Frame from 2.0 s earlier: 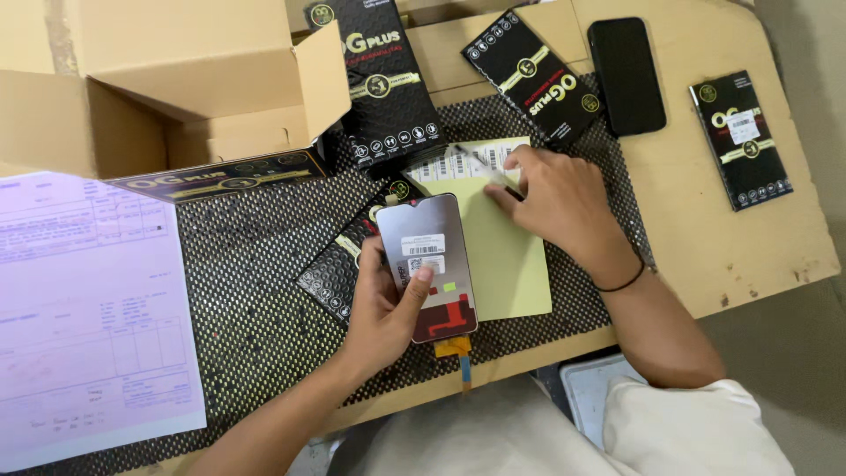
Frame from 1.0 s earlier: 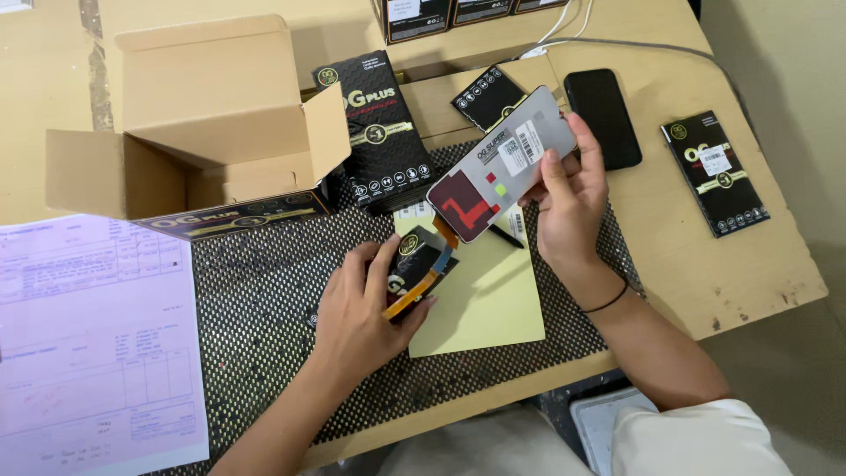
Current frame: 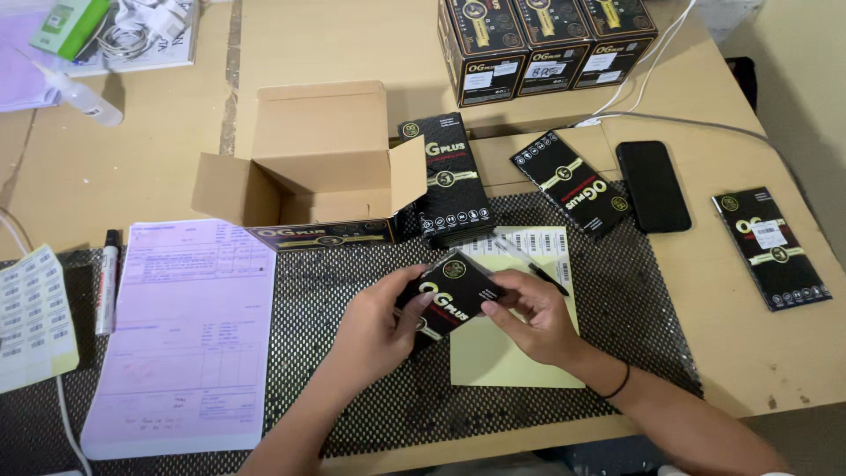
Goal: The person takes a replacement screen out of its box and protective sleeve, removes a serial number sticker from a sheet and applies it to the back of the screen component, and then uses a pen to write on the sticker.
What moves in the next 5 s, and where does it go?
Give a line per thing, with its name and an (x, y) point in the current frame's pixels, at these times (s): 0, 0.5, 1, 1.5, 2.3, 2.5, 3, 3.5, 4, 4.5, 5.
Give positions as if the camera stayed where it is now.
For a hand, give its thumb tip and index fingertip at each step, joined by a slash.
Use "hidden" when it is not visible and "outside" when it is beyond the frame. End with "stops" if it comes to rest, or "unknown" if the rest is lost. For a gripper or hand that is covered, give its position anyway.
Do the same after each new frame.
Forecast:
black OG Plus sleeve: (440, 303) (334, 212) (345, 214) (356, 234) hidden hidden hidden hidden hidden hidden hidden
black OG Plus sleeve: (444, 172) (444, 172) (444, 172) (505, 173) (451, 315) (451, 330) (436, 315) (417, 314) stops
phone screen with orange flex cable: hidden hidden hidden hidden hidden hidden (562, 250) (478, 285) (493, 288) (487, 285) (446, 260)
open cardboard box: (317, 182) (317, 182) (316, 186) (305, 199) (315, 203) stops
left hand: (429, 301)/(430, 266) (317, 222)/(330, 200) (311, 234)/(336, 201) (344, 244)/(356, 211) (465, 333)/(469, 286) (469, 338)/(496, 307) (487, 349)/(452, 279) (444, 328)/(461, 307) (460, 336)/(468, 313) (467, 339)/(468, 307) (457, 322)/(445, 283)
right hand: (490, 309)/(488, 285) (513, 278)/(499, 266) (501, 222)/(504, 196) (531, 192)/(527, 177) (514, 305)/(501, 304) (494, 337)/(491, 332) (635, 210)/(612, 242) (483, 321)/(495, 274) (495, 302)/(503, 287) (500, 298)/(499, 298) (506, 420)/(499, 382)

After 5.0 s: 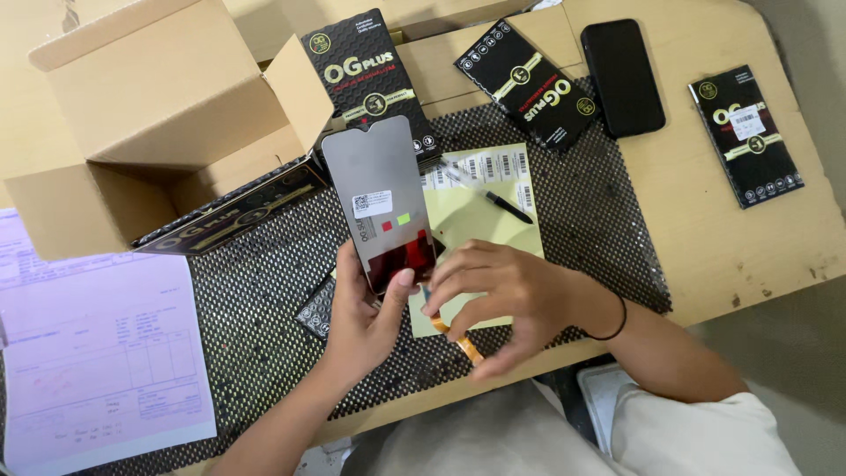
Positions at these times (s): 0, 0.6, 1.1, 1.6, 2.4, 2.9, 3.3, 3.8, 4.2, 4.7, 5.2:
phone screen with orange flex cable: (379, 205) (420, 214) (438, 197) (429, 203) (473, 162) (497, 126) (461, 154) (446, 168) (411, 226) (410, 290) (408, 280)
left hand: (405, 276)/(385, 231) (433, 308)/(406, 238) (438, 309)/(464, 305) (434, 310)/(457, 312) (445, 307)/(459, 290) (452, 322)/(462, 306) (457, 369)/(463, 358) (463, 372)/(457, 351) (448, 328)/(447, 332) (451, 363)/(444, 322) (358, 308)/(370, 296)
right hand: (466, 383)/(457, 340) (451, 280)/(437, 252) (464, 272)/(454, 247) (455, 278)/(443, 250) (480, 237)/(475, 212) (514, 167)/(503, 145) (475, 209)/(466, 185) (464, 224)/(454, 206) (450, 269)/(427, 263) (446, 305)/(443, 337) (450, 293)/(442, 293)

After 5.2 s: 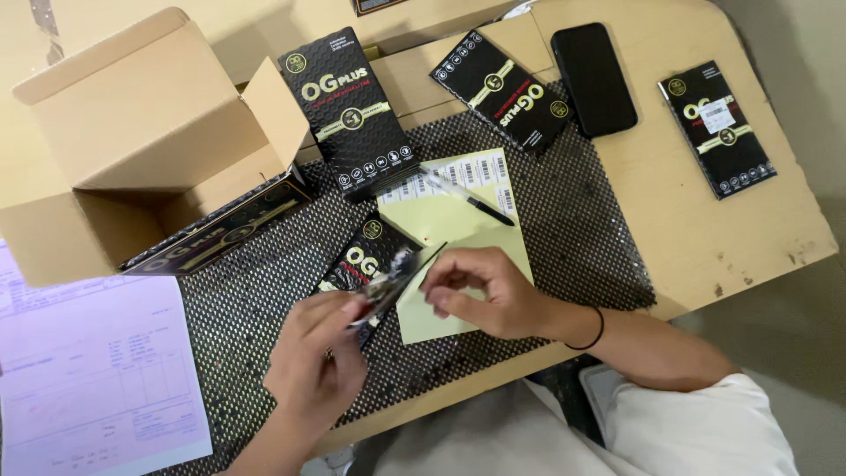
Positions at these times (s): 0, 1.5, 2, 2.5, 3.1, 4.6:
phone screen with orange flex cable: (390, 287) (382, 204) (405, 227) (392, 229) (360, 197) (403, 292)
clear printed protective film: hidden (461, 299) (438, 325) (427, 328) (412, 266) (394, 280)
left hand: (344, 317)/(352, 304) (385, 312)/(354, 283) (378, 319)/(349, 269) (369, 320)/(346, 272) (370, 289)/(316, 222) (320, 264)/(358, 254)
right hand: (432, 297)/(426, 298) (525, 240)/(538, 240) (515, 290)/(525, 284) (513, 294)/(519, 288) (489, 226)/(497, 227) (482, 260)/(494, 252)

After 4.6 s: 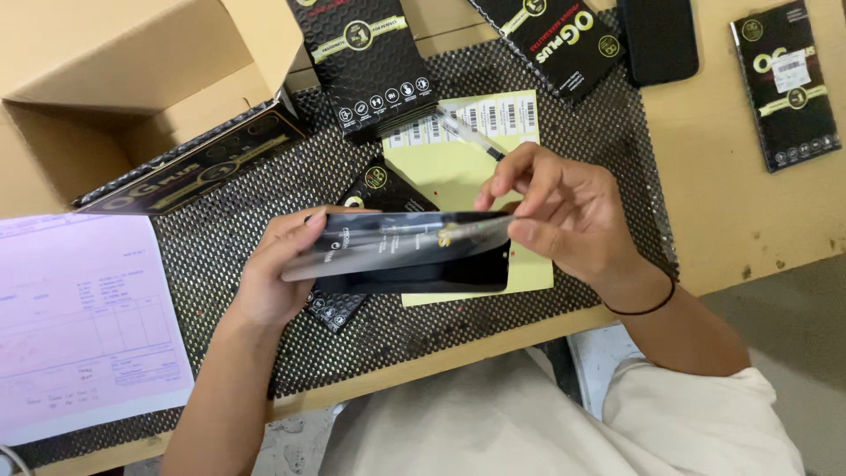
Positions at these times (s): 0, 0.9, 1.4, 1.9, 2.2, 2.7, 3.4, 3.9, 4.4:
phone screen with orange flex cable: (410, 254) (433, 177) (430, 184) (444, 201) (479, 246) (478, 216) (469, 172) (442, 166) (436, 167)
clear printed protective film: (403, 245) (433, 177) (430, 184) (444, 201) (479, 246) hidden hidden hidden hidden
left hand: (317, 217)/(361, 207) (357, 235)/(386, 191) (384, 246)/(398, 197) (345, 239)/(367, 209) (391, 239)/(448, 250) (426, 264)/(440, 255) (414, 302)/(445, 263) (440, 290)/(455, 269) (443, 288)/(448, 267)
right hand: (510, 230)/(525, 221) (441, 250)/(425, 232) (459, 180)/(437, 172) (539, 174)/(496, 144) (521, 234)/(524, 225) (462, 207)/(478, 211) (470, 228)/(461, 233) (460, 213)/(449, 219) (449, 212)/(441, 218)

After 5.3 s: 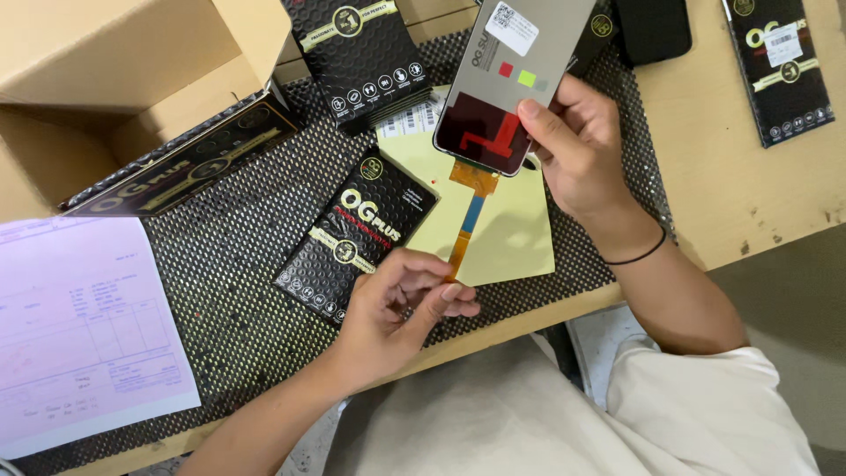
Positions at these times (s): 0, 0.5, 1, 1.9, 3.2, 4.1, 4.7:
phone screen with orange flex cable: (509, 66) (483, 89) (450, 126) (367, 207) (389, 208) (437, 223) (412, 258)
white barcode sticker: hidden hidden hidden (529, 142) (534, 104) (426, 219) (398, 241)
left hand: (452, 293)/(452, 275) (468, 350)/(480, 330) (369, 255)/(358, 210) (363, 228)/(370, 218) (390, 231)/(394, 220) (431, 264)/(432, 253) (401, 241)/(424, 254)
right hand: (525, 105)/(507, 81) (502, 124)/(480, 100) (467, 186)/(456, 178) (529, 137)/(523, 123) (537, 113)/(546, 110) (444, 209)/(478, 208) (445, 222)/(421, 173)

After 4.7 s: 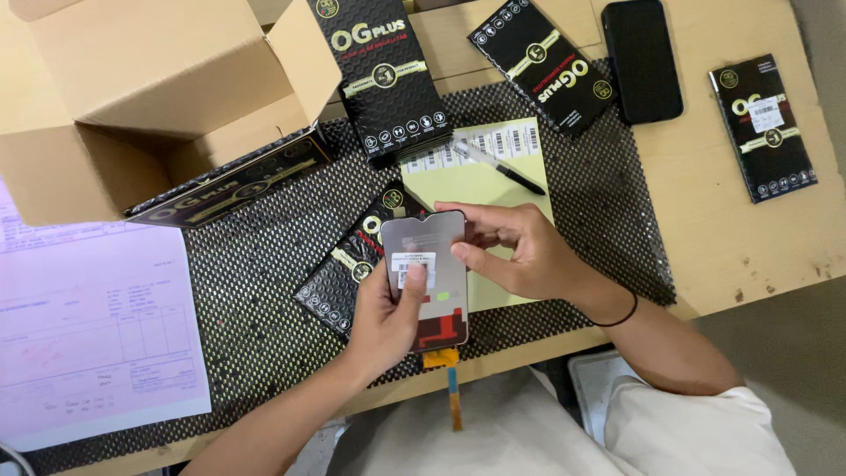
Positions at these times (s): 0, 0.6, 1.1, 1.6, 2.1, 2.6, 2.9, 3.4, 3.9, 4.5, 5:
black OG Plus sleeve: (357, 262) (357, 262) (357, 262) (357, 262) (357, 262) (357, 262) (357, 262) (357, 262) (357, 262) (357, 262) (393, 244)
phone screen with orange flex cable: (426, 280) (402, 258) (426, 257) (437, 268) (436, 266) (435, 267) (434, 267) (435, 267) (430, 264) (440, 277) (508, 160)
black and clear pen: (497, 164) (499, 156) (533, 276) (532, 271) (533, 273) (532, 273) (532, 272) (534, 278) (581, 222) (449, 171) (449, 171)
white barcode sticker: (414, 264) (385, 249) (418, 259) (425, 273) (424, 272) (424, 272) (423, 272) (426, 273) (410, 260) (429, 255) (522, 127)
left hand: (417, 264)/(436, 278) (381, 262)/(408, 263) (437, 288)/(438, 275) (449, 303)/(450, 284) (446, 301)/(447, 286) (445, 302)/(446, 290) (445, 303)/(445, 290) (446, 301)/(450, 286) (425, 284)/(420, 245) (443, 282)/(435, 254) (442, 285)/(370, 205)
right hand: (457, 250)/(438, 205) (536, 190)/(529, 181) (451, 274)/(475, 269) (455, 258)/(488, 272) (456, 256)/(486, 272) (458, 257)/(488, 271) (456, 256)/(490, 269) (460, 254)/(489, 273) (515, 200)/(524, 226) (476, 236)/(459, 169) (571, 130)/(580, 86)

